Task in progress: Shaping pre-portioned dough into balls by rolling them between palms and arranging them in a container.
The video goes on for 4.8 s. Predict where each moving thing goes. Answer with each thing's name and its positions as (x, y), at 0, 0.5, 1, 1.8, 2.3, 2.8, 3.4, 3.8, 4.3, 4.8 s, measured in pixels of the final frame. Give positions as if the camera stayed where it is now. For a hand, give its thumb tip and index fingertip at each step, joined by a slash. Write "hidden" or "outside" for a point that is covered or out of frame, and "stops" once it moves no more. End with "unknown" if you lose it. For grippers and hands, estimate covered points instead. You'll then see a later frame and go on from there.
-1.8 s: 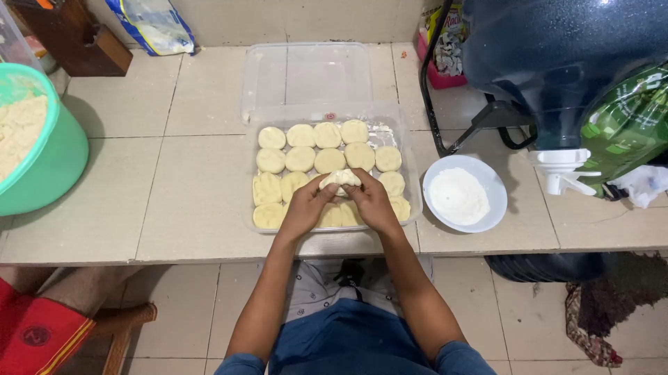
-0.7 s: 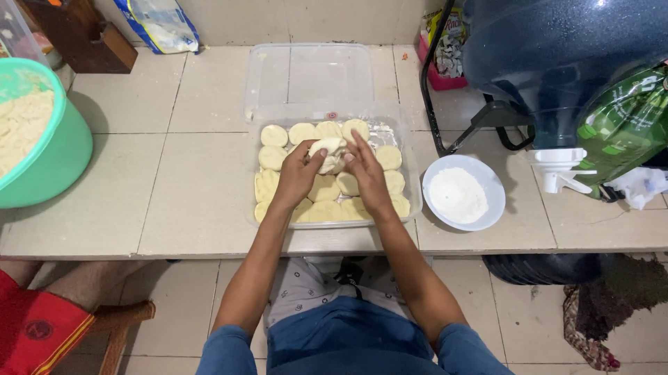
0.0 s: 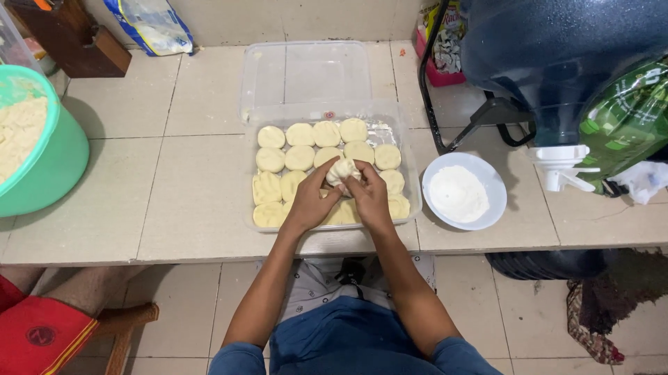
pale dough piece: (342, 174) (326, 169) (338, 173) (329, 171) (343, 174) (328, 169) (335, 179) (324, 170) (340, 181) (329, 173)
left hand: (343, 188)/(339, 157) (328, 174)/(322, 158) (343, 197)/(335, 161) (326, 175)/(327, 155) (343, 184)/(341, 156) (325, 170)/(325, 156) (339, 176)/(339, 169) (326, 174)/(312, 149) (341, 180)/(340, 159) (325, 172)/(319, 144)
right hand: (344, 176)/(344, 161) (340, 183)/(344, 150) (339, 176)/(346, 158) (340, 160)/(326, 165) (343, 181)/(337, 164) (337, 173)/(332, 156) (340, 184)/(333, 168) (329, 175)/(326, 156) (344, 180)/(336, 170) (343, 168)/(338, 155)

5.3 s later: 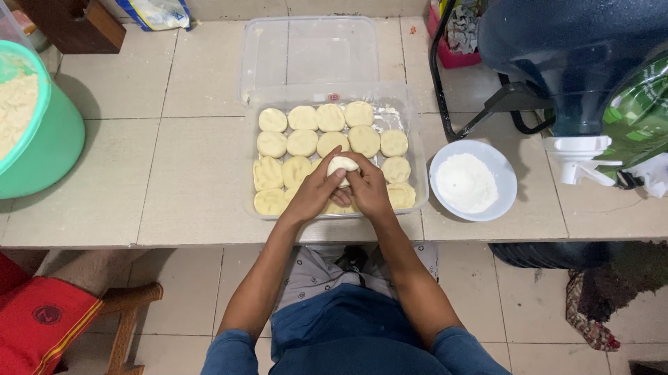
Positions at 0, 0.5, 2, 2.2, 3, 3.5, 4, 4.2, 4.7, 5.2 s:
pale dough piece: (342, 170) (329, 166) (345, 170) (336, 169) (339, 170) (334, 161) (337, 167) (323, 160) (342, 167) (335, 166)
left hand: (345, 171)/(343, 149) (331, 162)/(334, 147) (334, 157)/(348, 171) (336, 158)/(337, 150) (341, 162)/(342, 158) (333, 162)/(332, 145) (347, 164)/(342, 155) (324, 158)/(319, 144) (356, 187)/(341, 145) (336, 162)/(337, 152)
right hand: (344, 167)/(334, 157) (351, 162)/(340, 141) (347, 170)/(338, 156) (340, 172)/(327, 148) (343, 164)/(334, 156) (341, 163)/(339, 145) (345, 170)/(333, 153) (349, 175)/(339, 138) (345, 164)/(345, 149) (348, 179)/(330, 153)

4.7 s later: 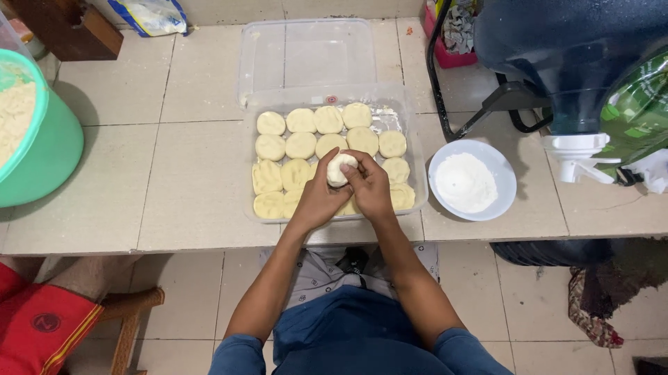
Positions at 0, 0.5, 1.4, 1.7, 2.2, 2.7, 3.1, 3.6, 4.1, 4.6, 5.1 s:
pale dough piece: (340, 170) (333, 168) (336, 173) (322, 165) (342, 170) (324, 163) (336, 166) (325, 167) stops
left hand: (355, 190)/(339, 148) (334, 164)/(336, 154) (338, 165)/(342, 155) (325, 164)/(314, 142) (340, 175)/(339, 151) (319, 161)/(315, 137) (333, 170)/(332, 144) (324, 166)/(319, 145) (341, 166)/(328, 148) (327, 167)/(317, 140) (342, 163)/(312, 139)
right hand: (343, 166)/(343, 151) (346, 181)/(328, 156) (340, 174)/(332, 166) (339, 169)/(340, 141) (343, 169)/(340, 156) (342, 170)/(337, 138) (340, 169)/(336, 155) (344, 178)/(329, 146) (338, 175)/(332, 158) (331, 173)/(321, 156) (332, 173)/(332, 150)

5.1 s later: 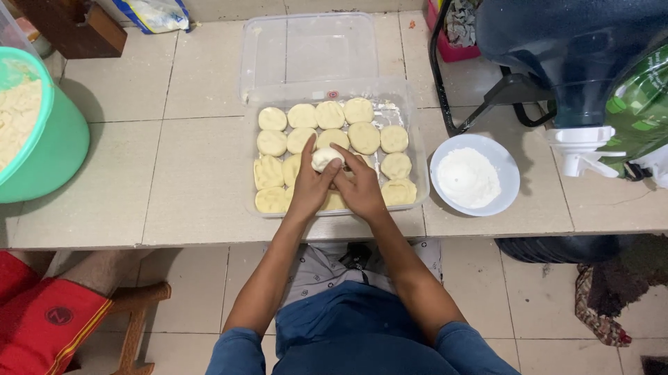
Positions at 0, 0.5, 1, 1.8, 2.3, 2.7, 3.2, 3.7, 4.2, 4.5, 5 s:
pale dough piece: (327, 159) (323, 160) (317, 161) (335, 166) (338, 166) (339, 171) (336, 171) (341, 177) (340, 173) (338, 173) (328, 173)
left hand: (341, 157)/(311, 134) (327, 169)/(319, 138) (336, 170)/(316, 136) (342, 182)/(328, 154) (337, 166)/(339, 148) (326, 164)/(340, 153) (332, 167)/(330, 161) (337, 175)/(341, 163) (336, 173)/(338, 158) (340, 173)/(339, 158) (327, 166)/(312, 143)
right hand: (330, 167)/(331, 144) (337, 165)/(333, 146) (339, 167)/(336, 153) (352, 155)/(338, 151) (348, 152)/(331, 155) (352, 155)/(337, 161) (345, 153)/(328, 157) (352, 152)/(336, 168) (351, 149)/(335, 165) (346, 153)/(335, 172) (338, 159)/(324, 158)

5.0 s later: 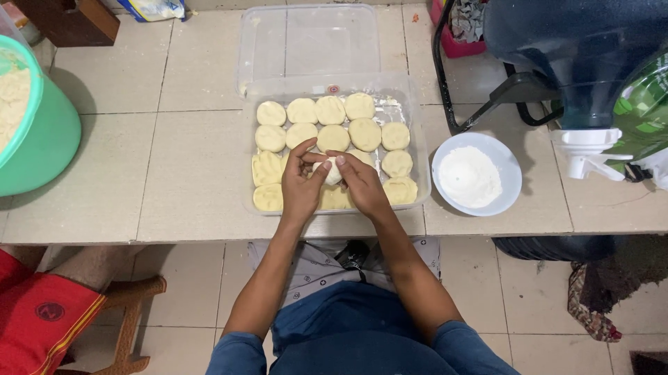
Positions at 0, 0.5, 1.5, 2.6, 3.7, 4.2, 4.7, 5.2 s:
left hand: (329, 164)/(314, 140) (333, 163)/(335, 149) (333, 161)/(339, 161) (343, 176)/(337, 157) (329, 166)/(325, 149) (323, 160)/(324, 150) (330, 166)/(326, 153) (336, 167)/(329, 153)
right hand: (340, 157)/(325, 155) (350, 156)/(344, 147) (357, 150)/(333, 152) (341, 161)/(337, 163) (331, 169)/(331, 152) (329, 172)/(331, 153) (337, 162)/(336, 147) (343, 158)/(337, 148)

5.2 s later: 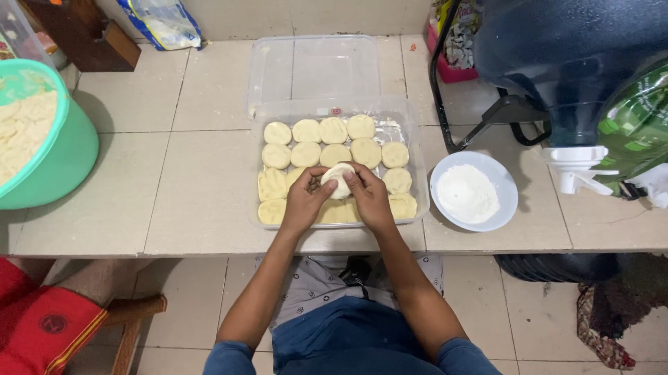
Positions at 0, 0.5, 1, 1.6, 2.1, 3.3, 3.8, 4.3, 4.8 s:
left hand: (338, 181)/(332, 168) (332, 179)/(330, 179) (329, 178)/(331, 176) (326, 179)/(327, 177) (325, 178)/(326, 176) (327, 179)/(327, 178) (332, 185)/(332, 173) (331, 183)/(328, 175) (328, 180)/(324, 171)
right hand: (345, 172)/(340, 163) (337, 176)/(333, 169) (335, 177)/(333, 164) (334, 178)/(330, 174) (333, 181)/(331, 178) (333, 182)/(330, 177) (341, 181)/(341, 161) (338, 182)/(334, 171) (335, 179)/(332, 174)

